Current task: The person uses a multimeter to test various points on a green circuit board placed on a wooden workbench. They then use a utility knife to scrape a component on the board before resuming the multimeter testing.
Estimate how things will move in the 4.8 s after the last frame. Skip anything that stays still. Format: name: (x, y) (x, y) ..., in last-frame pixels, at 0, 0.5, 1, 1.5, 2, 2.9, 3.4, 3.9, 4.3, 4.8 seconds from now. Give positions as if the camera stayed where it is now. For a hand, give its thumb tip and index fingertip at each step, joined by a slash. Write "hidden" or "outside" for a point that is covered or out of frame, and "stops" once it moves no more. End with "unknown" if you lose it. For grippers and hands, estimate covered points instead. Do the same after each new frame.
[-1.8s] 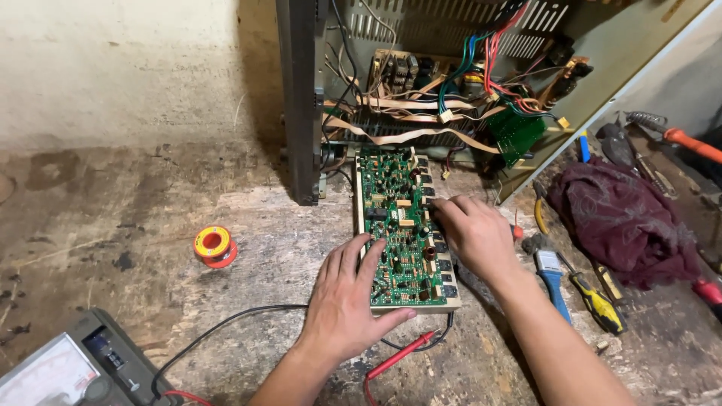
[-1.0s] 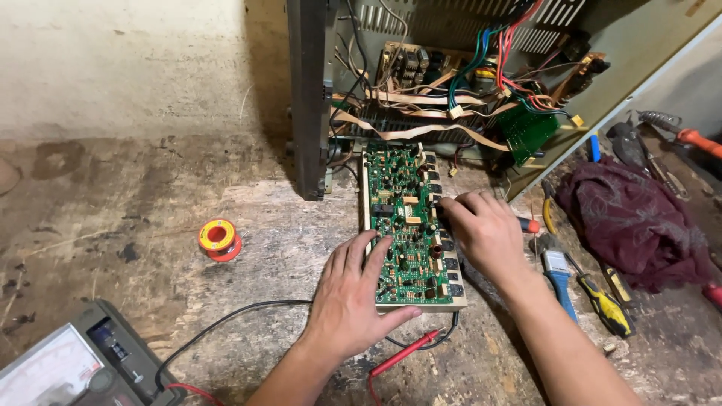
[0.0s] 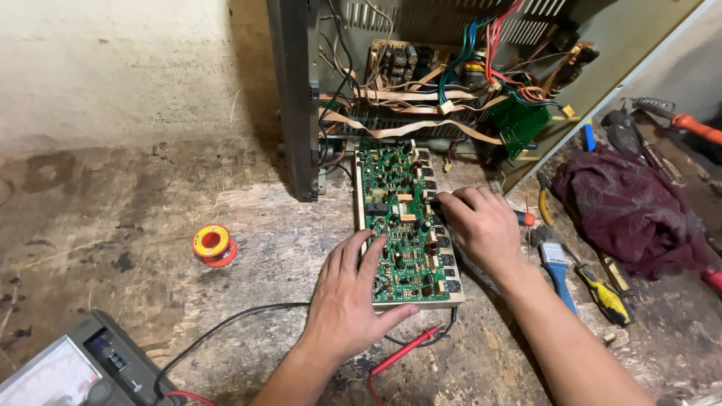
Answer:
orange and black utility knives: (523, 218) (523, 218) (523, 218) (523, 218) (523, 218) (495, 178) (526, 163) (533, 194) (522, 183) (508, 195)
right hand: (441, 211)/(441, 196) (447, 207)/(452, 192) (442, 210)/(440, 195) (442, 210)/(437, 197) (442, 212)/(436, 197) (478, 195)/(495, 168) (510, 186)/(511, 164) (523, 192)/(540, 165) (466, 194)/(485, 183) (460, 219)/(465, 217)

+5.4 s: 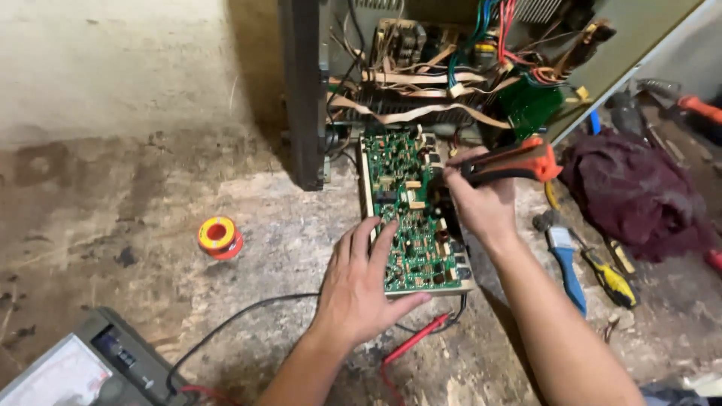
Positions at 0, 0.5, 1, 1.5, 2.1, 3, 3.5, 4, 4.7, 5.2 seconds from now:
orange and black utility knives: (504, 165) (483, 168) (485, 173) (579, 178) (517, 207) (520, 184) (519, 184) (537, 181) (520, 194) (522, 194)
right hand: (446, 170)/(451, 169) (437, 184)/(441, 178) (439, 186)/(446, 180) (496, 167)/(501, 160) (459, 208)/(460, 201) (466, 193)/(463, 192) (464, 196)/(460, 194) (471, 194)/(473, 189) (458, 210)/(452, 207) (461, 210)/(454, 205)

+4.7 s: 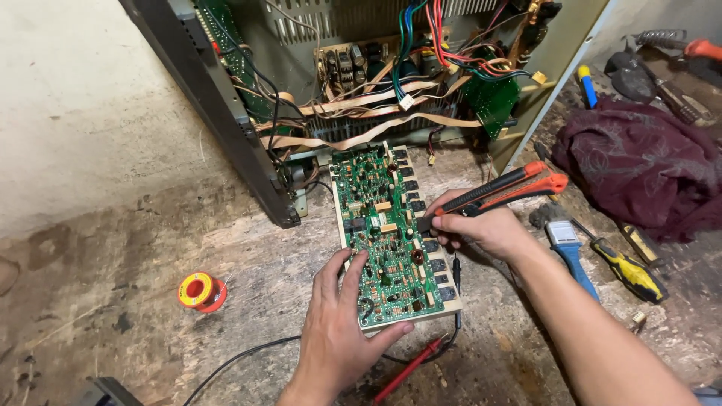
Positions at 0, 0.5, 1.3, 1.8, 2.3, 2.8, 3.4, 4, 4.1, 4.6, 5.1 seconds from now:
orange and black utility knives: (496, 194) (497, 195) (495, 195) (492, 194) (488, 193) (486, 195) (486, 193) (488, 197) (488, 194) (482, 198) (489, 204)
left hand: (413, 322)/(361, 249) (412, 322)/(362, 249) (412, 322)/(361, 249) (413, 322)/(361, 250) (398, 325)/(359, 247) (389, 320)/(350, 245) stops

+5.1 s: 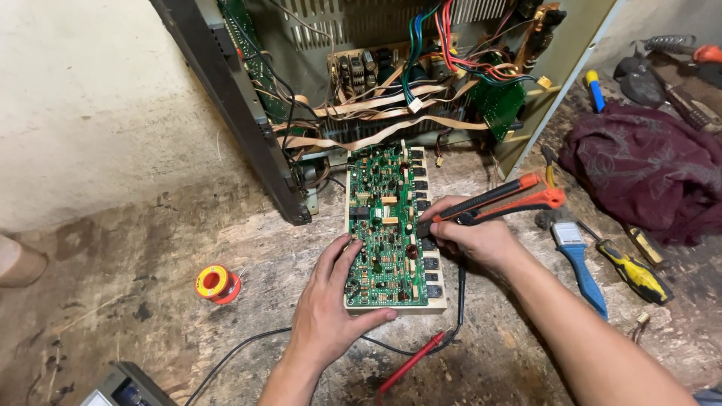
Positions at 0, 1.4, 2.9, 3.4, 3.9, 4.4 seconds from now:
orange and black utility knives: (493, 203) (489, 221) stops
red multimeter probe: (412, 362) (521, 291) (457, 204) (454, 203) (443, 211) (454, 198)
right hand: (432, 231)/(424, 222) (475, 265)/(485, 257) (421, 218)/(423, 224) (422, 223)/(423, 229) (412, 226)/(418, 229) (422, 217)/(424, 223)

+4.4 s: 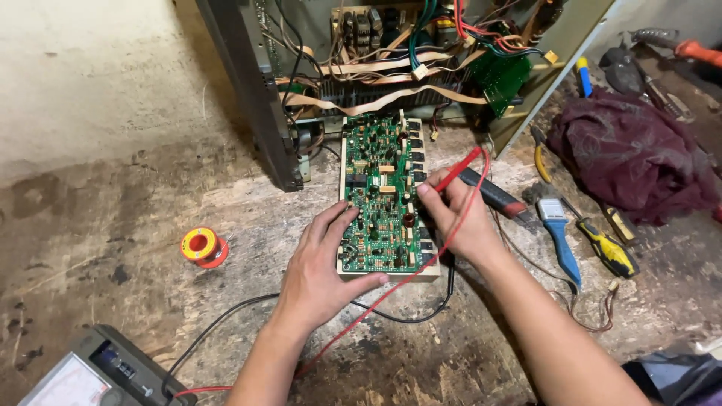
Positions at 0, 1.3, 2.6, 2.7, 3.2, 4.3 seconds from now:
red multimeter probe: (457, 170) (456, 174) (447, 190) (448, 189) (456, 182) (454, 179)

